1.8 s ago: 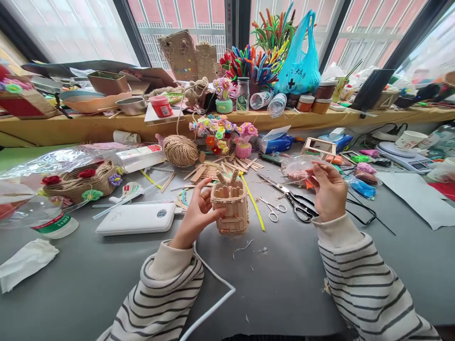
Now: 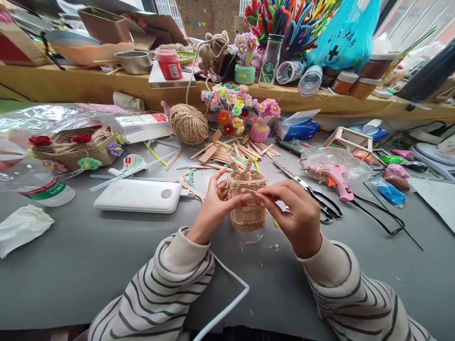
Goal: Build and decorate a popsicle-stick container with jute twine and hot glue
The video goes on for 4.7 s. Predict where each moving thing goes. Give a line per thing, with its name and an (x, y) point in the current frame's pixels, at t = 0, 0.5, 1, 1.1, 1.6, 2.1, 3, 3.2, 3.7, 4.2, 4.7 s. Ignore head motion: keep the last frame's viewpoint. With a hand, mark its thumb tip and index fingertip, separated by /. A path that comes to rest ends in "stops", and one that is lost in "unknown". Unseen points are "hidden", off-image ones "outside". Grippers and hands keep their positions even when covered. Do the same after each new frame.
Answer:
popsicle-stick container: (247, 201) (247, 202) (244, 202) (244, 202) (246, 205) (246, 206) (248, 209) stops
left hand: (249, 194)/(228, 169) (248, 194)/(229, 169) (238, 185)/(223, 169) stops
right hand: (263, 197)/(260, 197) (259, 197)/(256, 197) (264, 197)/(265, 196) (269, 196)/(270, 194) (273, 190)/(274, 192) (275, 190)/(275, 190) (270, 191)/(270, 193) stops

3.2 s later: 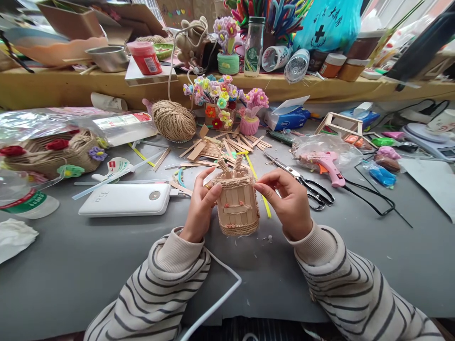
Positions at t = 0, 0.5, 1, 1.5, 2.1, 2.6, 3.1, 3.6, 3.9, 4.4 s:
popsicle-stick container: (237, 205) (239, 205) (238, 204) (238, 204) (232, 196) (205, 178) (210, 183) stops
short piece of jute twine: (240, 184) (241, 185) (240, 184) (240, 184) (238, 189) (253, 181) (254, 190) (252, 210) (248, 220) (251, 196)
left hand: (219, 184)/(216, 168) (221, 185)/(219, 169) (219, 182)/(219, 170) (222, 182)/(217, 171) (213, 178)/(207, 167) (206, 177)/(172, 159) (222, 208)/(199, 171) (239, 221)/(245, 215) (240, 229)/(244, 218) (215, 195)/(172, 162)
right hand: (256, 185)/(258, 186) (256, 187)/(259, 188) (255, 186)/(259, 188) (256, 186)/(259, 188) (255, 192)/(259, 193) (273, 183)/(276, 187) (275, 190)/(277, 193) (265, 205)/(267, 207) (256, 218)/(256, 217) (259, 195)/(262, 197)

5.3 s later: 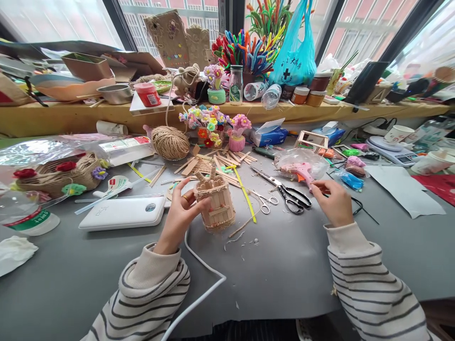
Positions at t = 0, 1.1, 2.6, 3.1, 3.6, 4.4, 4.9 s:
pink hot glue gun: (301, 172) (309, 161) (267, 174) (260, 180) stops
left hand: (210, 196)/(192, 178) (210, 187)/(198, 176) (216, 191)/(204, 182) stops
right hand: (312, 185)/(310, 185) (303, 169)/(313, 169) (262, 186)/(275, 187) (253, 192)/(268, 190) (253, 192)/(267, 186) (255, 192)/(266, 191) (257, 192)/(269, 190)

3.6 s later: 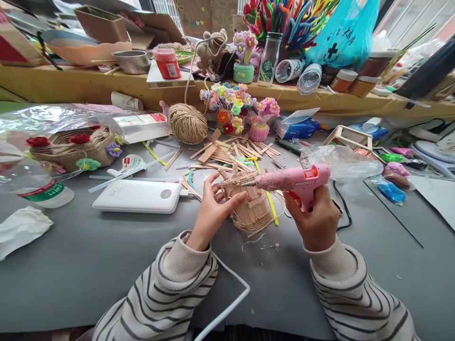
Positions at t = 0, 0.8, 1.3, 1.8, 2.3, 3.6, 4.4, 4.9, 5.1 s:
pink hot glue gun: (298, 181) (298, 181) (300, 181) (303, 181) (304, 181) (308, 180) (312, 180) stops
right hand: (284, 192)/(300, 187) (286, 192)/(299, 193) (289, 193)/(302, 192) (292, 192)/(305, 186) (293, 192)/(307, 186) (301, 193)/(309, 188) (303, 193)/(316, 181) stops

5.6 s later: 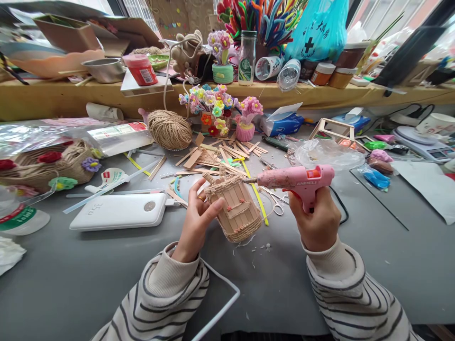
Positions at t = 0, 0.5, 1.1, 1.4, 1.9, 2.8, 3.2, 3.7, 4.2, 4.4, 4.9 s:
popsicle-stick container: (235, 209) (236, 210) (234, 208) (208, 191) (207, 187) (223, 199) (224, 200) stops
short piece of jute twine: hidden hidden hidden (251, 232) (251, 232) (249, 226) (247, 191) (223, 190) stops
pink hot glue gun: (300, 180) (302, 181) (303, 179) (307, 169) (299, 170) (296, 176) stops
left hand: (221, 197)/(207, 178) (222, 197)/(207, 178) (221, 199)/(205, 177) (184, 185)/(195, 174) (192, 185)/(172, 172) (212, 190)/(194, 175) (214, 191)/(196, 175) (217, 194)/(199, 175) stops
right hand: (292, 193)/(301, 195) (293, 192)/(303, 191) (293, 190)/(303, 188) (299, 177)/(315, 190) (294, 172)/(304, 170) (256, 227)/(258, 230) (262, 194)/(258, 193) (237, 190)/(234, 192) stops

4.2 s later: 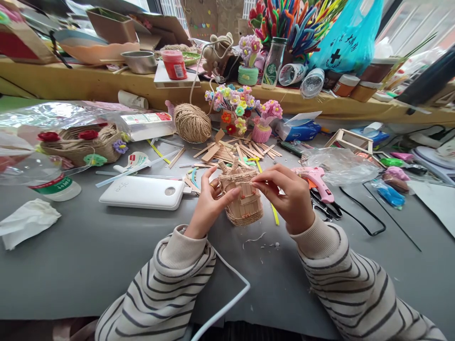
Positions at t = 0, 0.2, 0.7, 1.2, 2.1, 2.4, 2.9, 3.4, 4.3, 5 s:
popsicle-stick container: (241, 196) (241, 196) (241, 197) (241, 197) (242, 197) (242, 199) (244, 201) (246, 202) (247, 205) (250, 211)
short piece of jute twine: (244, 183) (244, 183) (243, 183) (243, 183) (248, 180) (249, 180) (250, 181) (250, 182) (250, 182) (250, 190)
left hand: (239, 187)/(218, 167) (239, 187)/(218, 167) (237, 186)/(218, 166) (236, 185)/(218, 166) (234, 185)/(217, 166) (233, 185)/(218, 167) (232, 185)/(224, 170) (234, 186)/(224, 170) (232, 185)/(231, 174) (237, 189)/(233, 177)
right hand: (256, 183)/(254, 184) (256, 183)/(253, 185) (256, 184)/(253, 186) (255, 185)/(252, 187) (265, 182)/(266, 182) (269, 182)/(266, 183) (270, 183)/(267, 183) (270, 183)/(266, 184) (269, 184)/(265, 185) (267, 202)/(258, 197)

